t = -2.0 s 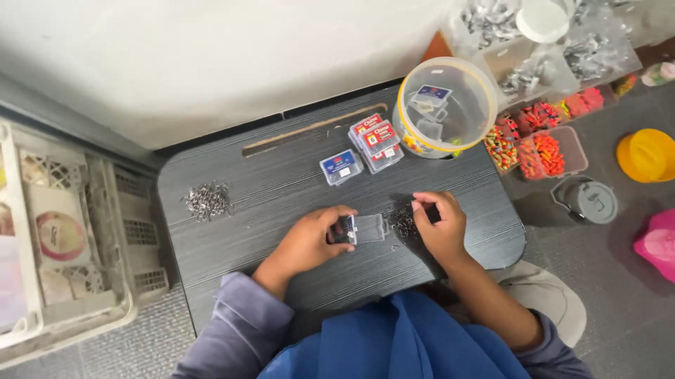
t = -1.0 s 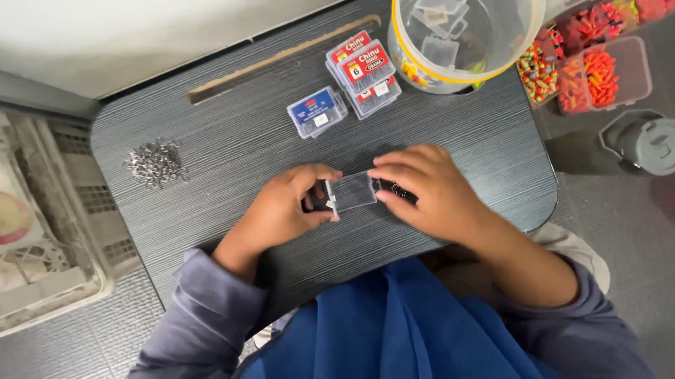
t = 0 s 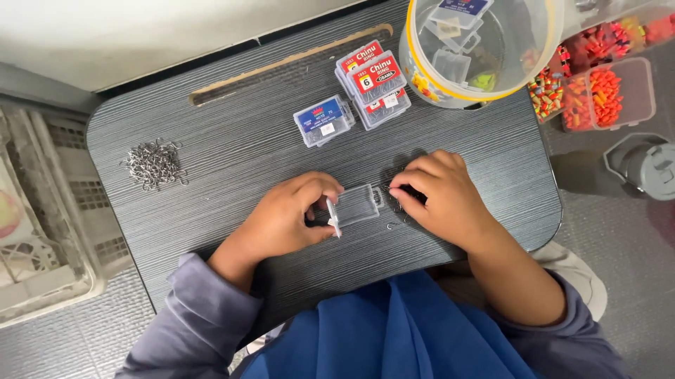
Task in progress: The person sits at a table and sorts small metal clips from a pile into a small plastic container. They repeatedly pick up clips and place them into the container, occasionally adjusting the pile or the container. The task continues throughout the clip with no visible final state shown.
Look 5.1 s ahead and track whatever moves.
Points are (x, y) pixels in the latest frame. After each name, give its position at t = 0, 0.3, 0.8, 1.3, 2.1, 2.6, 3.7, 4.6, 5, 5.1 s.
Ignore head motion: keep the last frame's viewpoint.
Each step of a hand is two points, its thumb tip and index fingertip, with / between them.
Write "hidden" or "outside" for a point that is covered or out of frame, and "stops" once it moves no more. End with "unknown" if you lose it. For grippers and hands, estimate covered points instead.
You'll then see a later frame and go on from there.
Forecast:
small dark metal fishing hook: (389, 189) (391, 185) (397, 178) (419, 199) (413, 201) (408, 205) (377, 202) (360, 170) stops
left hand: (336, 232)/(334, 201) (338, 233)/(336, 199) (337, 248)/(340, 192) (412, 280)/(412, 259) (399, 202)/(401, 196) (400, 203)/(402, 201) (337, 173)/(335, 167) (362, 175)/(361, 167) stops
right hand: (393, 191)/(393, 186) (396, 184)/(393, 181) (401, 182)/(396, 167) (428, 202)/(424, 192) (429, 198)/(425, 191) (434, 213)/(417, 215) (384, 205)/(379, 197) (365, 168)/(367, 165) stops

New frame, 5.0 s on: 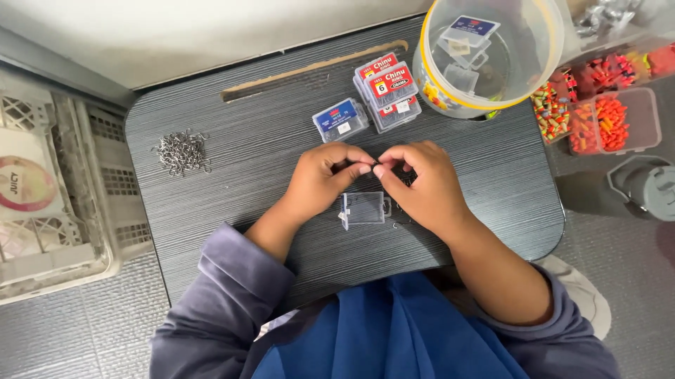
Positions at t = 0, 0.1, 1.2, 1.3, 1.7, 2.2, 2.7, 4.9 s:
left hand: (371, 167)/(371, 158) (371, 167)/(371, 159) (364, 171)/(361, 163) (363, 170)/(361, 163) (354, 177)/(353, 178) (358, 177)/(351, 184) (358, 176)/(350, 182) (250, 335)/(211, 369)
right hand: (380, 166)/(381, 159) (378, 169)/(379, 162) (410, 169)/(411, 170) (403, 190)/(403, 191) (426, 187)/(423, 179) (419, 193)/(419, 185) (426, 185)/(419, 177) unknown

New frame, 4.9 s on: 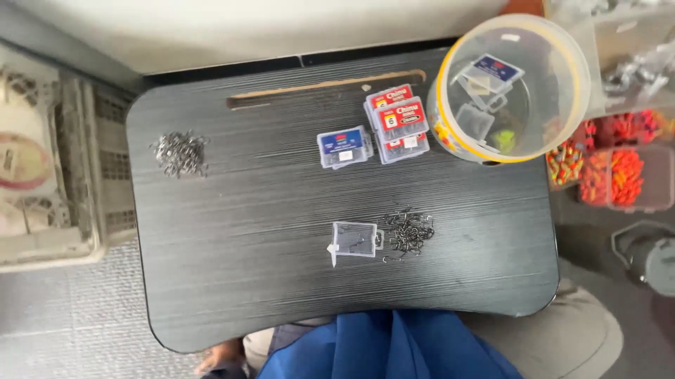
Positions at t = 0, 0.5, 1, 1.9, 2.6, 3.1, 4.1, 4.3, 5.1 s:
dark gray wood-grain lap table: (341, 189) (341, 189) (341, 189) (343, 190) (357, 180) (361, 179) (363, 195) (361, 203) (350, 201)
left hand: (229, 320)/(185, 348) (195, 345)/(195, 374) (240, 304)/(189, 346) (137, 271)/(153, 257) (154, 268)/(169, 258) (164, 284)/(176, 263) (174, 307)/(183, 279) (176, 308)/(183, 283) (169, 277)/(178, 291)

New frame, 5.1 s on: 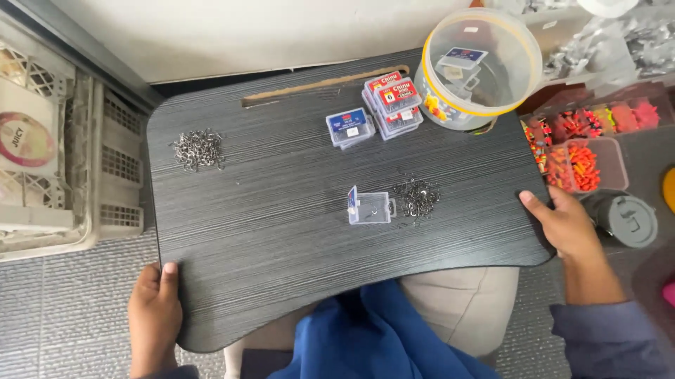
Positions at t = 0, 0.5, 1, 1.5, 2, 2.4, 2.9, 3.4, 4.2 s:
small clear plastic box with hinged lid: (370, 207) (370, 207) (370, 207) (370, 207) (353, 202) (348, 206) (348, 212) (350, 212) (349, 219)
dark gray wood-grain lap table: (344, 187) (346, 183) (337, 190) (331, 183) stops
left hand: (167, 264)/(174, 282) (169, 264)/(173, 279) (166, 262)/(161, 276) (337, 246)/(351, 188) (334, 224)/(341, 210) (327, 219)/(332, 214) stops
right hand: (524, 192)/(522, 185) (522, 191)/(521, 190) (512, 199)/(536, 187) (409, 218)/(413, 198) (407, 202)/(405, 197) (410, 194)/(405, 190) (401, 202)/(401, 195) (404, 229)/(404, 223) (397, 217)/(399, 214)

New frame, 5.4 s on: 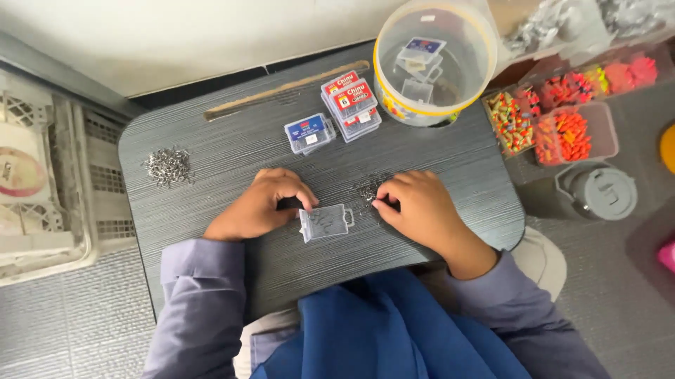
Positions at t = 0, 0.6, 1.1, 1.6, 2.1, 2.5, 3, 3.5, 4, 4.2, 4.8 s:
left hand: (302, 215)/(311, 211) (306, 204)/(312, 200) (305, 203)/(312, 199) (303, 200)/(311, 198) (303, 200)/(312, 197) (305, 200)/(312, 197) (303, 206)/(309, 205) (297, 216)/(306, 211) stops
right hand: (378, 204)/(380, 200) (383, 194)/(380, 189) (349, 213)/(338, 204) (374, 205)/(375, 191) (368, 201)/(368, 195) (373, 193)/(368, 188) (364, 208)/(359, 194) (403, 199)/(396, 189) (378, 219)/(378, 217) stops

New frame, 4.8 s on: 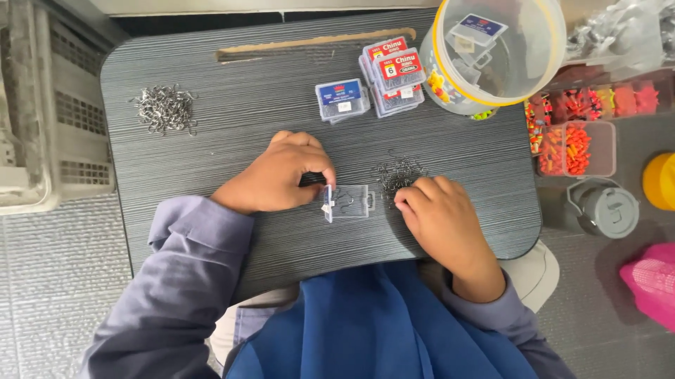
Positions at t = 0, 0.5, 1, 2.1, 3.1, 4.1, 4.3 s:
right hand: (400, 205)/(402, 201) (380, 195)/(370, 188) (406, 184)/(402, 172) (384, 200)/(379, 188) (394, 187)/(396, 183) (384, 200)/(377, 182) (414, 185)/(409, 171)

